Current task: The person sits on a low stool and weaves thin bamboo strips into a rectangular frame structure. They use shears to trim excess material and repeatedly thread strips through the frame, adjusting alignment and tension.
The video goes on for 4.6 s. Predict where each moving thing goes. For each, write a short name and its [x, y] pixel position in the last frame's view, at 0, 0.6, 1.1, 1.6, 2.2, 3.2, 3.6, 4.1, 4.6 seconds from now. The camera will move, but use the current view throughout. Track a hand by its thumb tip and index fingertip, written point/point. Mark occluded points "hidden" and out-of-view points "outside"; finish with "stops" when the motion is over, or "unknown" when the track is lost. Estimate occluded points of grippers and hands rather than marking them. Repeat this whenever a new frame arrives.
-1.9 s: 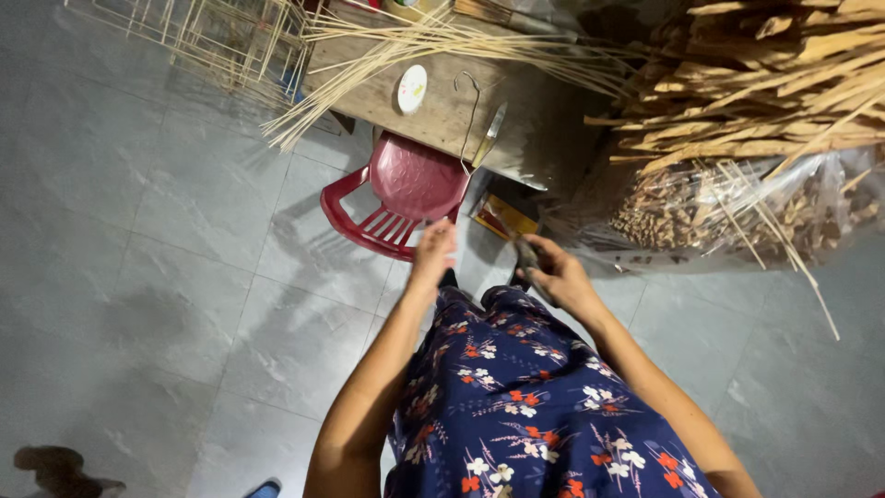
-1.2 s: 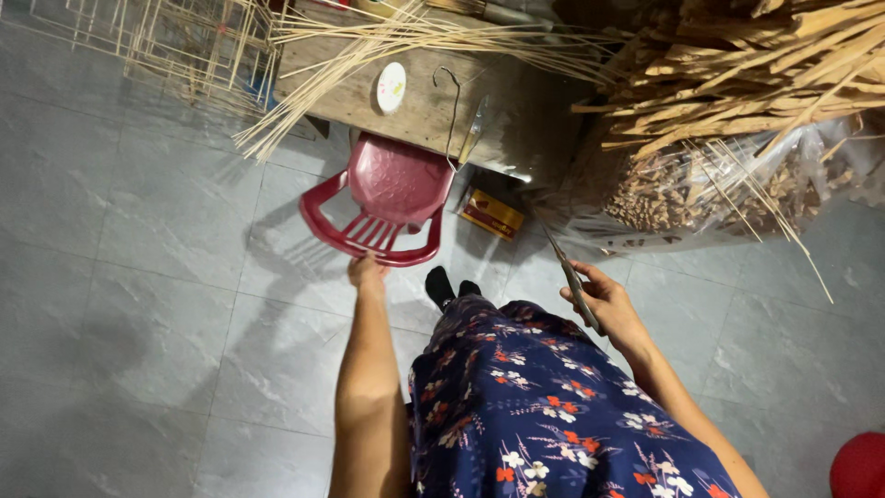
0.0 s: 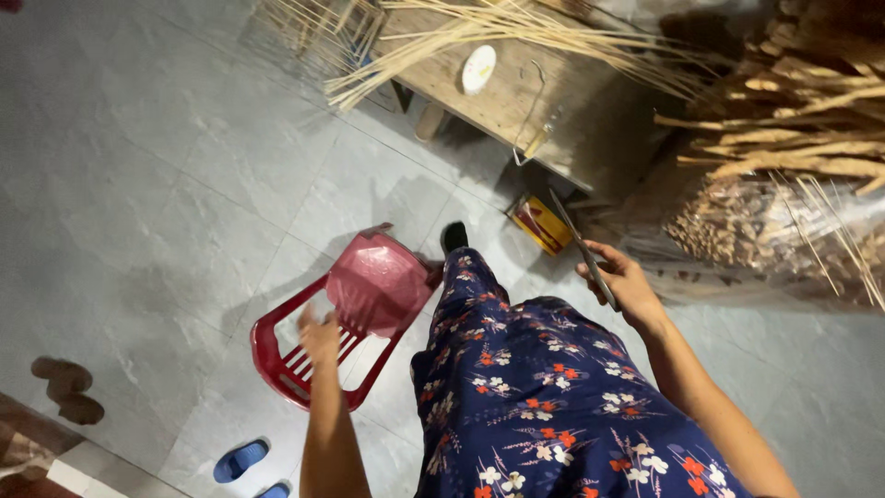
black-handled shears: [586, 255] [517, 165] [513, 104] [535, 92] [519, 113] stops
left hand: [334, 308]/[309, 299] [415, 216]/[420, 212] [425, 194]/[427, 201] [392, 193]/[393, 189] [426, 179]/[427, 179] [419, 175]/[421, 172] [410, 172]/[408, 171] [415, 163]/[414, 163] [415, 160]/[412, 157]
right hand: [580, 270]/[581, 245] [521, 180]/[524, 169] [514, 124]/[517, 121] [525, 117]/[531, 112] [516, 140]/[529, 129] [506, 138]/[524, 112] [511, 135]/[522, 115] [492, 152]/[488, 142] [508, 151]/[506, 144]

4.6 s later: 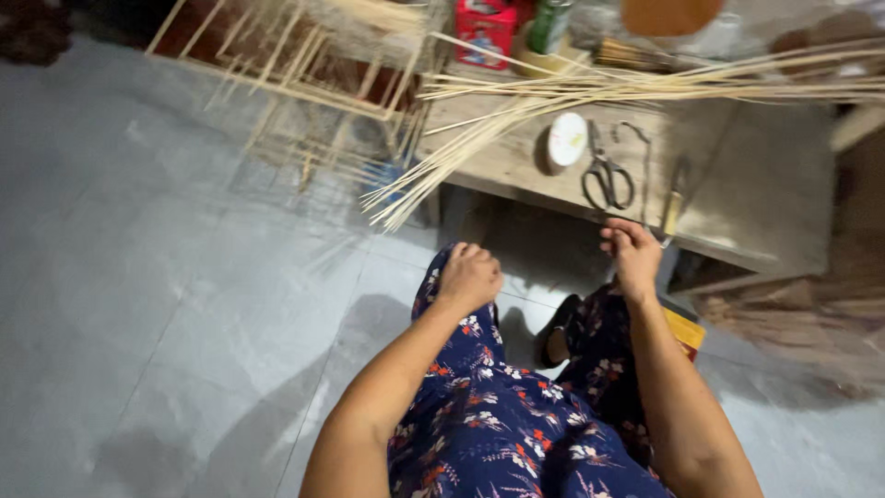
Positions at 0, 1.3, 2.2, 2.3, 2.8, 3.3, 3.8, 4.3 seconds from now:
bundle of long bamboo strips: [650, 83] [650, 83] [741, 51] [738, 42] [784, 74] [770, 96] [735, 69] [581, 120]
left hand: [501, 275]/[492, 272] [505, 235]/[507, 229] [496, 239]/[501, 237] [496, 241]/[501, 238] [503, 245]/[504, 238] [606, 230]/[593, 153] [619, 176]/[621, 181] outside
right hand: [618, 231]/[610, 223] [723, 138]/[717, 139] [834, 37]/[795, 47] [849, 22]/[807, 33] outside/[876, 39] [753, 87]/[702, 104] [820, 24]/[715, 39] [590, 195]/[571, 83]

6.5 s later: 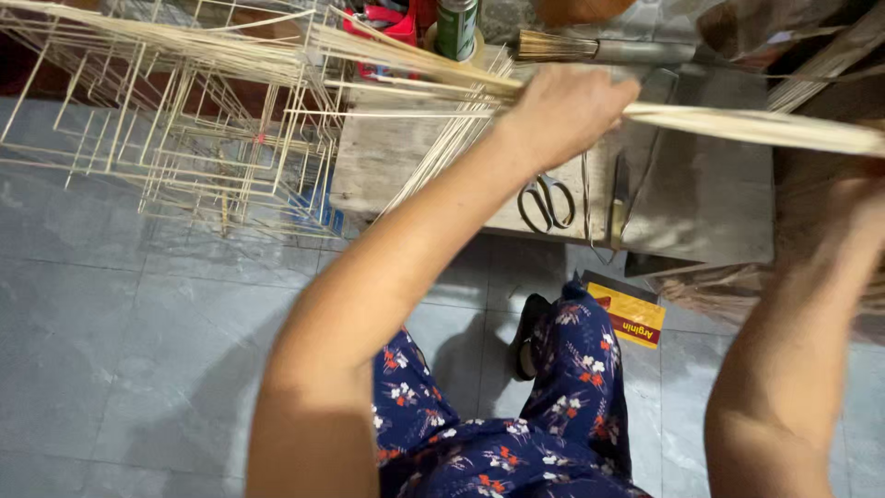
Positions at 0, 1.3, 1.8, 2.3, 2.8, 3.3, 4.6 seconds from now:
bundle of long bamboo strips: [636, 111] [630, 169] [638, 166] [646, 162] [607, 148] stops
bundle of short bamboo strips: [442, 152] [385, 216] [304, 259] [363, 246] [249, 138] [370, 65] [602, 34]
left hand: [617, 118]/[616, 96] [368, 239]/[368, 237] [269, 381]/[289, 389] [340, 344]/[361, 347] [272, 169]/[299, 165] [395, 121]/[401, 113] [522, 259]/[522, 239]
right hand: outside [751, 187]/[719, 193] [723, 176]/[701, 181] [716, 176]/[688, 178] [674, 190]/[659, 191] [629, 212]/[620, 204] [646, 93]/[629, 79]

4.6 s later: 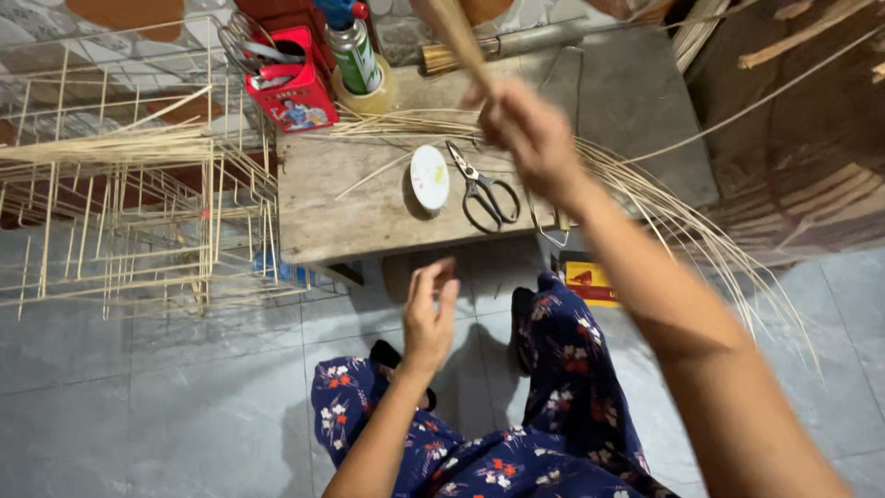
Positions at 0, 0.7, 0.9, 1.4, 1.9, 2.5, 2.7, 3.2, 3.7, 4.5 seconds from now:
bundle of short bamboo strips: [467, 55] [563, 93] [550, 96] stops
bundle of straight bamboo strips: [111, 145] [111, 145] [111, 145] [111, 145] [132, 161] [89, 148] [117, 152] [221, 296] [251, 189] hidden
left hand: [450, 284]/[445, 265] [447, 317]/[444, 312] [449, 316]/[447, 313] [455, 308]/[452, 304] [449, 307]/[444, 304] [447, 308]/[442, 304] [424, 298]/[426, 292] [276, 299]/[287, 262] [423, 239]/[420, 212] [448, 281]/[446, 275]
right hand: [492, 114]/[475, 105] [587, 98]/[588, 94] [574, 88]/[581, 84] [252, 171]/[233, 139] [226, 165]/[226, 137] [175, 140]/[176, 141] [239, 171]/[236, 168] [468, 323]/[456, 311] [466, 282]/[456, 256] [593, 130]/[582, 127]

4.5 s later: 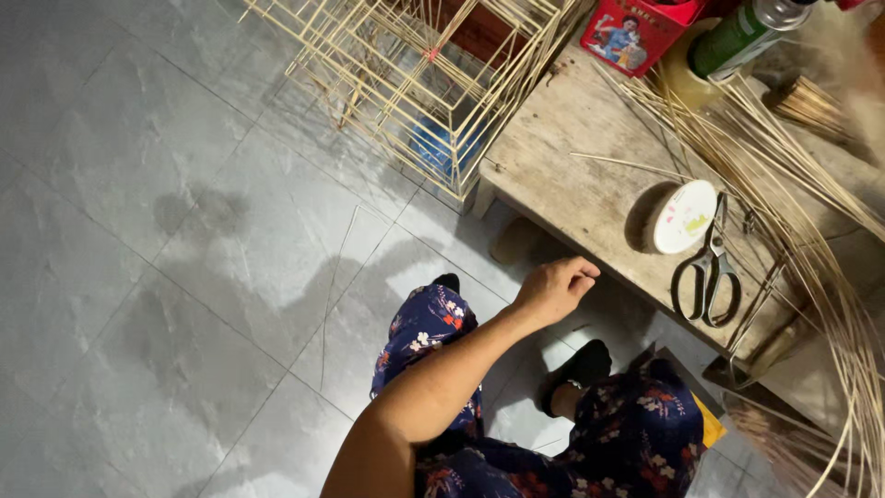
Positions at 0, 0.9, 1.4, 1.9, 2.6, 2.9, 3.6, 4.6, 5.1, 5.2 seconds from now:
black-handled shears: [709, 266] [709, 266] [709, 266] [709, 266] [709, 266] [709, 266] [709, 266] [709, 266] [737, 254] [735, 255]
left hand: [591, 280]/[593, 273] [499, 172]/[493, 157] [454, 92]/[452, 74] [443, 101]/[420, 86] [404, 98]/[401, 83] [387, 102]/[398, 89] [432, 118]/[456, 102] [422, 127]/[432, 124] [447, 171]/[451, 164] [445, 170]/[447, 164]
right hand: [866, 278]/[854, 264] [696, 324]/[686, 309] [655, 305]/[646, 295] [661, 312]/[651, 303] [653, 314]/[645, 304] [652, 312]/[642, 303] [637, 304]/[628, 297] [742, 315]/[748, 302] [726, 282]/[747, 265] [725, 281]/[751, 261]

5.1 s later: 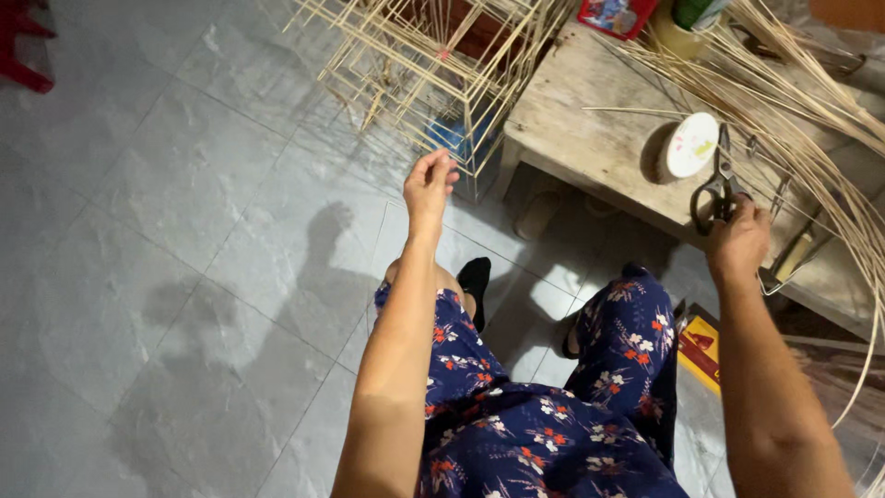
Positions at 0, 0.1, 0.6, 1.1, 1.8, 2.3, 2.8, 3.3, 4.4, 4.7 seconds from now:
black-handled shears: [719, 187] [718, 189] [724, 210] [717, 218] [713, 189] [712, 203] stops
single thin bamboo strip: hidden hidden hidden hidden outside outside outside outside [529, 211] [491, 203]
left hand: [443, 158]/[446, 153] [441, 158]/[443, 154] [447, 160]/[450, 154] [455, 192]/[456, 181] [461, 188]/[462, 181] [462, 199]/[462, 192] [469, 200]/[469, 192] [643, 192]/[647, 154] [424, 209]/[433, 194] [478, 202]/[489, 189]
right hand: [719, 220]/[735, 201] [719, 220]/[738, 197] [735, 222]/[734, 209] [716, 232]/[730, 207] [704, 217]/[710, 205] [843, 218]/[862, 217] outside outside [768, 175]/[757, 158] [533, 217]/[524, 203]

